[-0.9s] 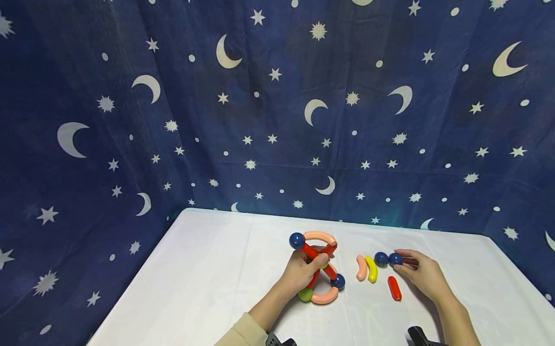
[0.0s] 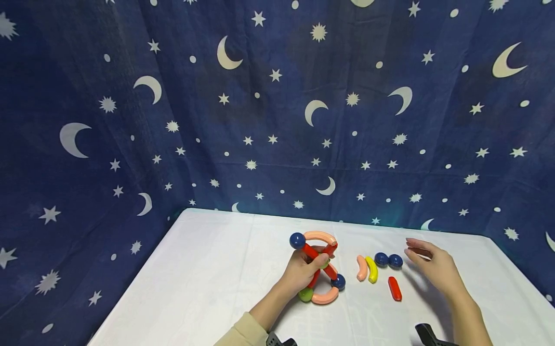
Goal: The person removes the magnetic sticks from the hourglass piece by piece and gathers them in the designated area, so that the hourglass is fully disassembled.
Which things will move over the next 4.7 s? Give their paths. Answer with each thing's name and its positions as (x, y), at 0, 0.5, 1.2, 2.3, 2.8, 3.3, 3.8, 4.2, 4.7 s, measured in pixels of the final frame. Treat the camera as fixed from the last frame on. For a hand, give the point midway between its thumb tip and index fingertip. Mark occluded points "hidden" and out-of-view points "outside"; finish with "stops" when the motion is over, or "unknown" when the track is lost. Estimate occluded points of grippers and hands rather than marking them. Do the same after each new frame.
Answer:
pink curved magnetic stick: (320, 235) (320, 235) (316, 236) hidden hidden hidden (277, 234) (283, 229) (301, 225)
left hand: (333, 253) (333, 253) (332, 255) (326, 260) (331, 260) (324, 263) (329, 263) (328, 264) (323, 268)
right hand: (407, 246) (332, 232) (316, 237) (288, 243) (285, 247) (284, 246) (282, 235) (287, 235) (297, 231)

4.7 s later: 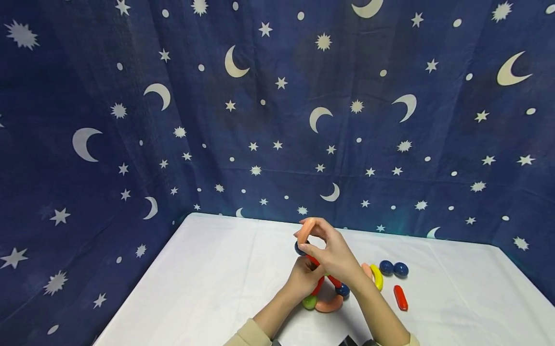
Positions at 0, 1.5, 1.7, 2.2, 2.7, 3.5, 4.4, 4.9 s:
pink curved magnetic stick: (305, 230) (387, 260) (367, 262) (357, 266) (357, 270) hidden (360, 273) (360, 273)
left hand: (328, 275) (338, 262) stops
right hand: (301, 236) (384, 257) (367, 262) (357, 264) (358, 269) (349, 253) (297, 249) (300, 245)

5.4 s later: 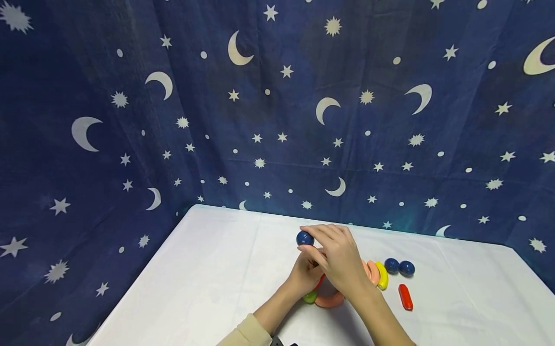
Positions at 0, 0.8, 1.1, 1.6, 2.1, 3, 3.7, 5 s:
dark blue magnetic ball: (304, 239) (409, 239) (428, 258) (423, 269) stops
red straight magnetic stick: (338, 253) (338, 253) (338, 253) (338, 253) (338, 253) (338, 253) (339, 253) (409, 235)
right hand: (304, 239) (410, 243) (429, 260) (427, 271) (425, 272) (427, 255) (341, 253) (409, 232)

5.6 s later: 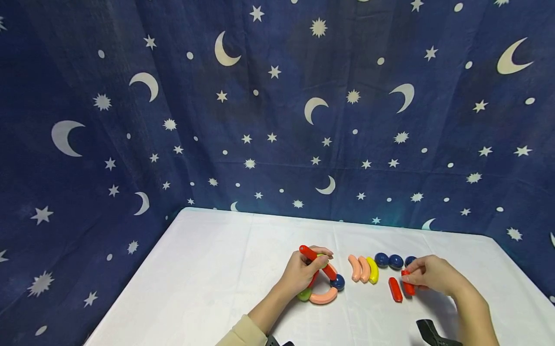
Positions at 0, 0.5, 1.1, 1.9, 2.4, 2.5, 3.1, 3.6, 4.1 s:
red straight magnetic stick: (308, 253) (308, 253) (308, 253) (308, 253) (308, 253) (308, 253) (309, 250) (386, 234) (426, 278)
right hand: (407, 281) (404, 284) (403, 284) (390, 263) (312, 253) (307, 254) (307, 254) (386, 241) (427, 281)

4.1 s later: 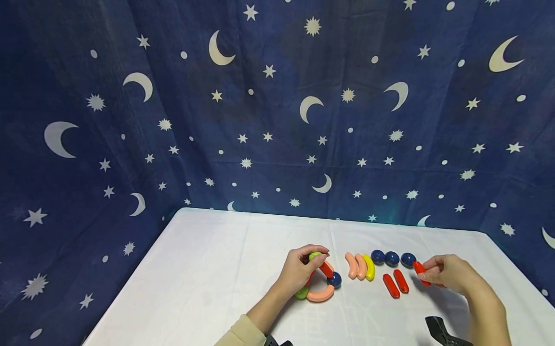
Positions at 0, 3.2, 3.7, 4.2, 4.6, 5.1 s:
red straight magnetic stick: (421, 274) (414, 280) (417, 285) stops
left hand: (329, 256) (329, 256) (329, 256) (330, 256) (324, 258) (319, 264)
right hand: (422, 277) (415, 277) (416, 280) (405, 259) (333, 255) (313, 259)

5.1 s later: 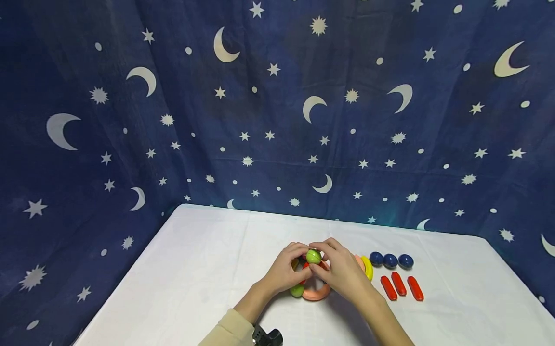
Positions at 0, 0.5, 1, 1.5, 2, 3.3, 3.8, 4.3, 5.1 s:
green magnetic ball: (314, 257) (313, 257) (313, 256) (313, 256) (313, 258) (406, 249) (426, 265) stops
right hand: (312, 259) (311, 259) (312, 259) (313, 259) (313, 260) (406, 252) (428, 266) stops

